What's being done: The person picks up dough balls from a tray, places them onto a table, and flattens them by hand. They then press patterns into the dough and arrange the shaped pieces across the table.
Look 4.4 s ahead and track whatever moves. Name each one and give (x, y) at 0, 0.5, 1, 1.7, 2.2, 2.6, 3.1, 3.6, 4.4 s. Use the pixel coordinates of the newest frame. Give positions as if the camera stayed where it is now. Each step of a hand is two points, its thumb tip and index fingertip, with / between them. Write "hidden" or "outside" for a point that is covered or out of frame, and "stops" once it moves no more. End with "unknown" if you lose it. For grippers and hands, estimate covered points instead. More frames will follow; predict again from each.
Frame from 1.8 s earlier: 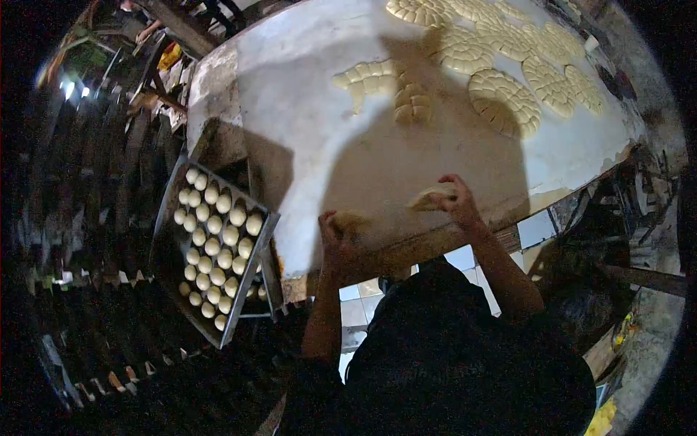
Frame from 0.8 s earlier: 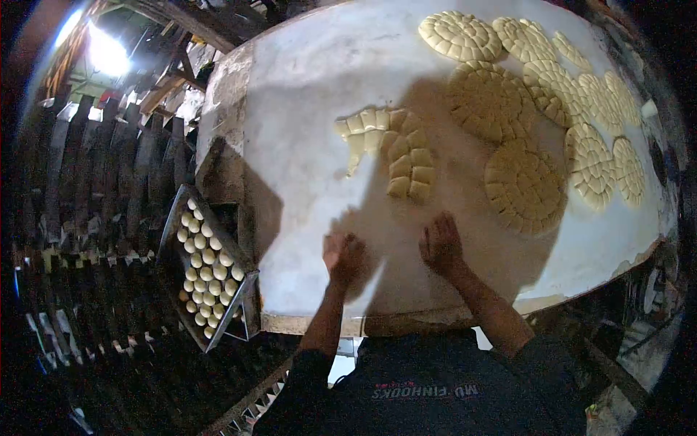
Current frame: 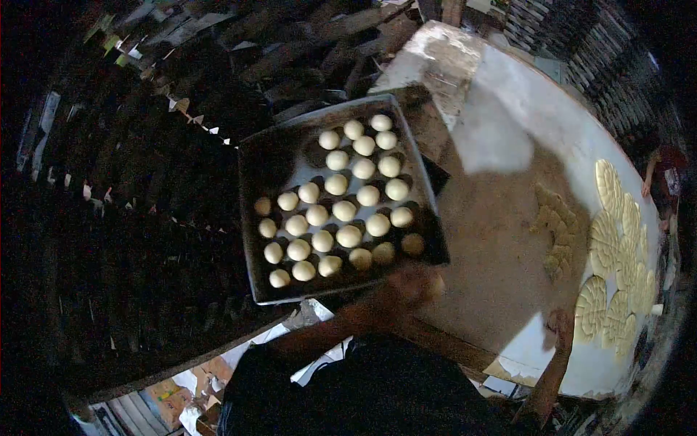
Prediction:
dough ball: (431, 283) (287, 174) hidden hidden hidden hidden hidden hidden (282, 176)
dough ball: (555, 323) (307, 164) hidden hidden hidden hidden hidden hidden (305, 166)
dough ball: hidden hidden hidden hidden (480, 299) (438, 304) (477, 322) (465, 306) (266, 192)
dough ball: hidden hidden hidden hidden (489, 307) (538, 356) (527, 347) (543, 330) hidden
left hand: (417, 288)/(425, 266) (291, 181)/(287, 163) (542, 229)/(542, 212) (556, 253)/(552, 250) (483, 308)/(482, 298) (451, 304)/(454, 291) (485, 328)/(487, 320) (475, 306)/(476, 304) (277, 201)/(277, 185)
right hand: (558, 307)/(559, 303) (306, 182)/(303, 166) (538, 297)/(540, 296) (559, 327)/(562, 327) (479, 312)/(491, 307) (540, 347)/(544, 344) (524, 338)/(530, 331) (537, 326)/(543, 318) (521, 257)/(523, 244)

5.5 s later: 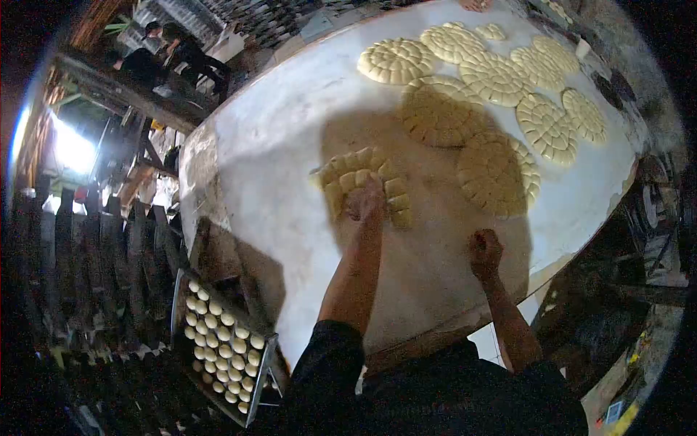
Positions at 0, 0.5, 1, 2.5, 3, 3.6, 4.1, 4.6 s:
dough ball: hidden hidden (374, 298) (328, 304) (312, 298) (180, 375) (187, 356) (188, 356)
dough ball: hidden hidden (409, 302) (448, 244) (448, 221) (180, 369) (196, 365) (197, 365)
left hand: (374, 187)/(365, 194) (353, 163)/(361, 157) (377, 295)/(377, 287) (337, 294)/(331, 290) (320, 292)/(320, 290) (185, 371)/(176, 361) (187, 356)/(182, 352) (210, 392)/(204, 394)
right hand: (466, 240)/(472, 240) (466, 237)/(471, 236) (413, 303)/(419, 298) (434, 244)/(437, 233) (435, 214)/(440, 213) (293, 294)/(296, 278) (185, 365)/(178, 358) (311, 285)/(320, 287)

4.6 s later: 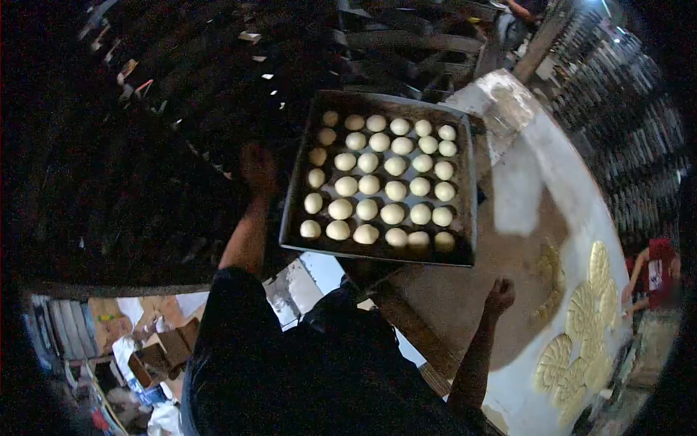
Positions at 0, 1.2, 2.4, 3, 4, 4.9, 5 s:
dough ball: hidden hidden hidden hidden (525, 290) (523, 378) (524, 376)
left hand: (266, 152)/(258, 144) (256, 195)/(264, 192) (333, 266)/(306, 242) (534, 307)/(537, 296) (528, 294)/(520, 290) (534, 289)/(530, 277) (542, 292)/(538, 278)
right hand: (500, 278)/(499, 285) (480, 314)/(486, 313) (497, 346)/(498, 348) (506, 371)/(506, 373) (526, 362)/(525, 365) (516, 377)/(524, 373) (518, 377)/(526, 374)

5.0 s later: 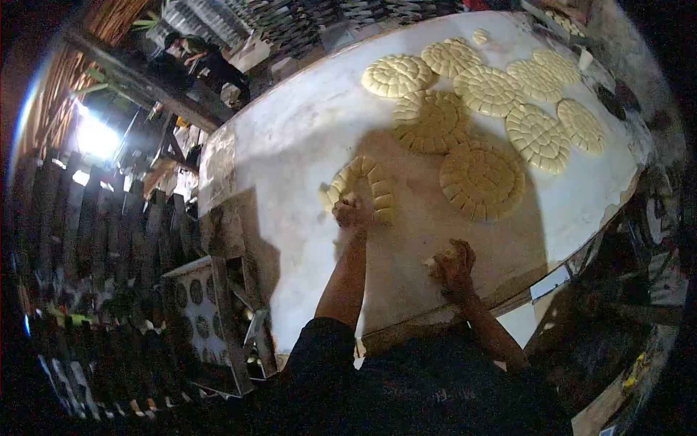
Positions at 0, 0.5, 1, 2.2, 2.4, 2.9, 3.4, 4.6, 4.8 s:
dough ball: (345, 204) (348, 276) (333, 316) (310, 294) (342, 276) (227, 366) (233, 375) stops
dough ball: (439, 259) (441, 258) (471, 270) (437, 224) (419, 237) (284, 317) (230, 359) stops
dough ball: hidden hidden hidden hidden hidden hidden hidden (289, 320) (308, 341)
dough ball: hidden hidden hidden hidden hidden hidden hidden (302, 317) (335, 325)
left hand: (359, 197)/(341, 201) (351, 289)/(352, 289) (337, 325)/(330, 319) (316, 284)/(310, 282) (347, 272)/(342, 264) (221, 372)/(211, 363) (213, 364)/(193, 357) (293, 316)/(289, 315) (315, 341)/(300, 335)
right hand: (437, 267)/(442, 253) (448, 253)/(456, 248) (454, 276)/(457, 267) (422, 217)/(425, 211) (402, 233)/(402, 230) (261, 328)/(263, 317) (251, 329)/(247, 323) (367, 305)/(371, 296) (330, 330)/(338, 315)

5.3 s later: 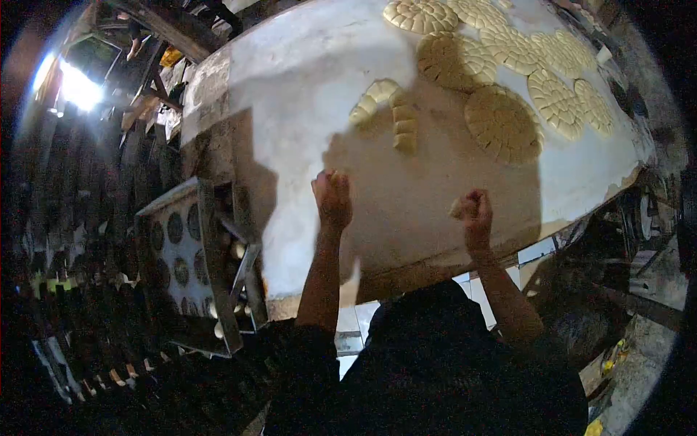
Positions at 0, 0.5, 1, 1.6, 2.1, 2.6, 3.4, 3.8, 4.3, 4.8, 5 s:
dough ball: (332, 189) (342, 212) (343, 185) hidden hidden hidden hidden hidden (367, 302) (327, 241) (367, 213)
dough ball: (463, 208) (480, 197) (467, 173) (451, 204) hidden hidden hidden hidden (409, 256) (471, 209) (434, 208)
small dough scrap: hidden hidden (362, 118) (354, 127) (346, 267) (331, 282) (353, 175) (337, 164) stops
left hand: (341, 177)/(336, 175) (358, 210)/(348, 199) (355, 173)/(351, 169) (362, 127)/(349, 126) (351, 278)/(340, 264) (330, 292)/(336, 283) (371, 192)/(360, 176) (358, 267)/(357, 257) (371, 299)/(376, 290) (346, 234)/(341, 230) (379, 209)/(374, 205)
right hand: (464, 197)/(469, 196) (470, 193)/(473, 178) (458, 164)/(459, 153) (447, 193)/(449, 189) (356, 270)/(360, 259) (341, 287)/(343, 270) (425, 185)/(435, 187) (365, 275)/(375, 263) (394, 266)/(395, 256) (458, 211)/(464, 203) (418, 205)/(423, 196)

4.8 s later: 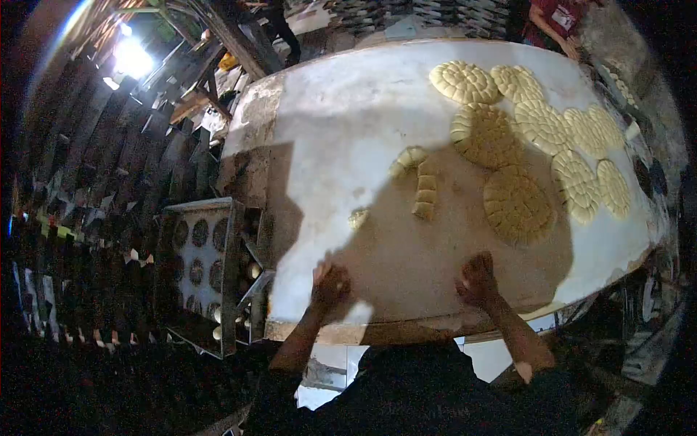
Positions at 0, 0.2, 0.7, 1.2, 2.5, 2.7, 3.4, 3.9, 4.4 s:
dough ball: (334, 283) (375, 267) (369, 265) (357, 272) (205, 329) stops
dough ball: (470, 281) (437, 274) (443, 263) (444, 249) (209, 314) stops
dough ball: hidden hidden hidden hidden (417, 211) (432, 193) (355, 293) (331, 310) (366, 303)
dough ball: hidden hidden hidden hidden (428, 191) (428, 191) (386, 278) (464, 298) (453, 299)
left hand: (352, 281)/(349, 277) (387, 266)/(383, 262) (378, 257)/(374, 254) (363, 266)/(364, 260) (391, 260)/(384, 237) (436, 197)/(413, 188) (366, 290)/(356, 280) (345, 307)/(339, 297) (377, 302)/(374, 296)
right hand: (457, 281)/(464, 275) (422, 270)/(428, 263) (431, 257)/(436, 246) (431, 241)/(438, 238) (429, 266)/(436, 264) (466, 259)/(472, 258) (393, 296)/(392, 293) (451, 294)/(461, 287) (442, 294)/(446, 284)

